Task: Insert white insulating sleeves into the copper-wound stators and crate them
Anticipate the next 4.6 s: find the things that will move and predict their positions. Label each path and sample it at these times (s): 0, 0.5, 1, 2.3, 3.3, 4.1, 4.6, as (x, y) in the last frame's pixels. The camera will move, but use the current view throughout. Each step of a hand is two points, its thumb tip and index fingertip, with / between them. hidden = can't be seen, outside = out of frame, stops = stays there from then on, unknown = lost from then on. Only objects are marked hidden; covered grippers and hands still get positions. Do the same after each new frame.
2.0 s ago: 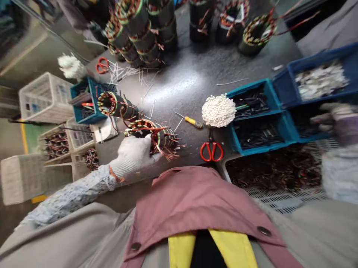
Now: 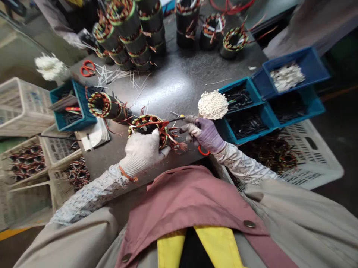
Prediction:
copper-wound stator: (148, 130) (153, 132) (153, 132) (148, 131) (144, 133) (140, 138) (141, 138)
black insulating sleeve: (176, 119) (179, 120) (183, 119) (172, 132) stops
left hand: (167, 147)/(154, 138) (170, 148)/(158, 139) (170, 148)/(159, 138) (166, 147)/(153, 137) (165, 149)/(148, 139) (153, 157)/(143, 146) (156, 158)/(145, 147)
right hand: (180, 126)/(180, 121) (183, 133)/(179, 128) (184, 132)/(186, 135) (177, 131)/(171, 129) unknown

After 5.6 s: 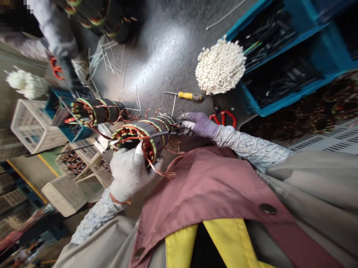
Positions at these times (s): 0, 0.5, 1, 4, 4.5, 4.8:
left hand: (159, 158)/(145, 147) (156, 159)/(145, 148) (157, 159)/(148, 147) (152, 150)/(138, 144) (153, 155)/(140, 148) (151, 158)/(142, 153)

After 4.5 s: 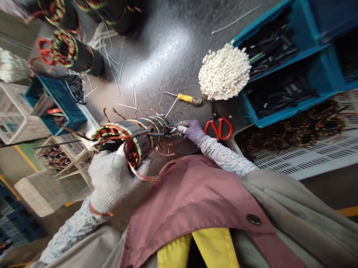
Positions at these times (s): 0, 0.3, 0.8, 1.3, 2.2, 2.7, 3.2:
copper-wound stator: (119, 142) (120, 144) (119, 144) (118, 146) (120, 144) (130, 137) (131, 138)
left hand: (146, 158)/(132, 149) (143, 161)/(133, 154) (145, 161)/(134, 155) (141, 162)/(129, 158) (81, 162)/(67, 145) (106, 126)/(109, 119) unknown
right hand: (174, 128)/(176, 127) (174, 129)/(171, 130) (171, 132)/(175, 135) (171, 131)/(172, 135) (185, 115)/(180, 119) (129, 125)/(126, 113) (143, 139)/(132, 125)

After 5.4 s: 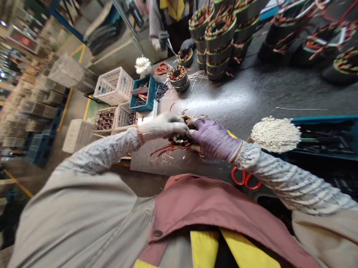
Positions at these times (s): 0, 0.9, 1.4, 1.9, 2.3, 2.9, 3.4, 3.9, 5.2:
copper-wound stator: (180, 130) (180, 132) (186, 130) (185, 129) (168, 112) (171, 119) stops
copper-wound stator: (193, 136) (193, 136) (193, 136) (193, 136) (193, 136) (192, 135) (187, 136) (184, 133) (166, 109)
black insulating sleeve: hidden hidden hidden (196, 114) (168, 100) (170, 109) hidden hidden hidden
left hand: (183, 128)/(182, 133) (179, 152)/(175, 155) (181, 156)/(183, 154) (187, 153)/(189, 146) (179, 121)/(179, 120) (185, 130)/(190, 115) (192, 138)/(189, 136) (181, 138)/(184, 137) (177, 123)/(178, 121)
right hand: (189, 143)/(188, 134) (195, 146)/(190, 130) (229, 161)/(219, 156) unknown

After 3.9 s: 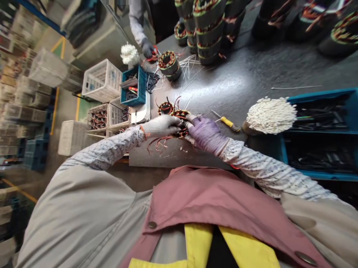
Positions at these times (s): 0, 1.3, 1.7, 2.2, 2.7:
copper-wound stator: (180, 124) (159, 101) (164, 108) (161, 109) (161, 109)
left hand: (177, 130)/(180, 128) (171, 114)/(173, 113) (173, 119)/(173, 118) (190, 122)/(196, 121) (193, 124)/(190, 129)
right hand: (186, 135)/(186, 124) (213, 119)/(212, 117) (191, 121)/(192, 121) (195, 128)/(195, 119) unknown

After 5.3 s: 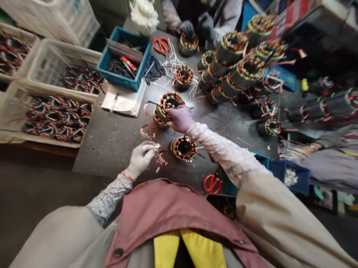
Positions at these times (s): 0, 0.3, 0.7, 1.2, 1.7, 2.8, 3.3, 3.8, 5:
copper-wound stator: (184, 147) (185, 148) (177, 146) (177, 147) (179, 148) (174, 144) (178, 144) (181, 144) (172, 143)
left hand: (156, 149)/(158, 151) (172, 148)/(177, 145) (173, 138)/(174, 133) (175, 139)/(177, 133) (186, 141)/(182, 140) unknown

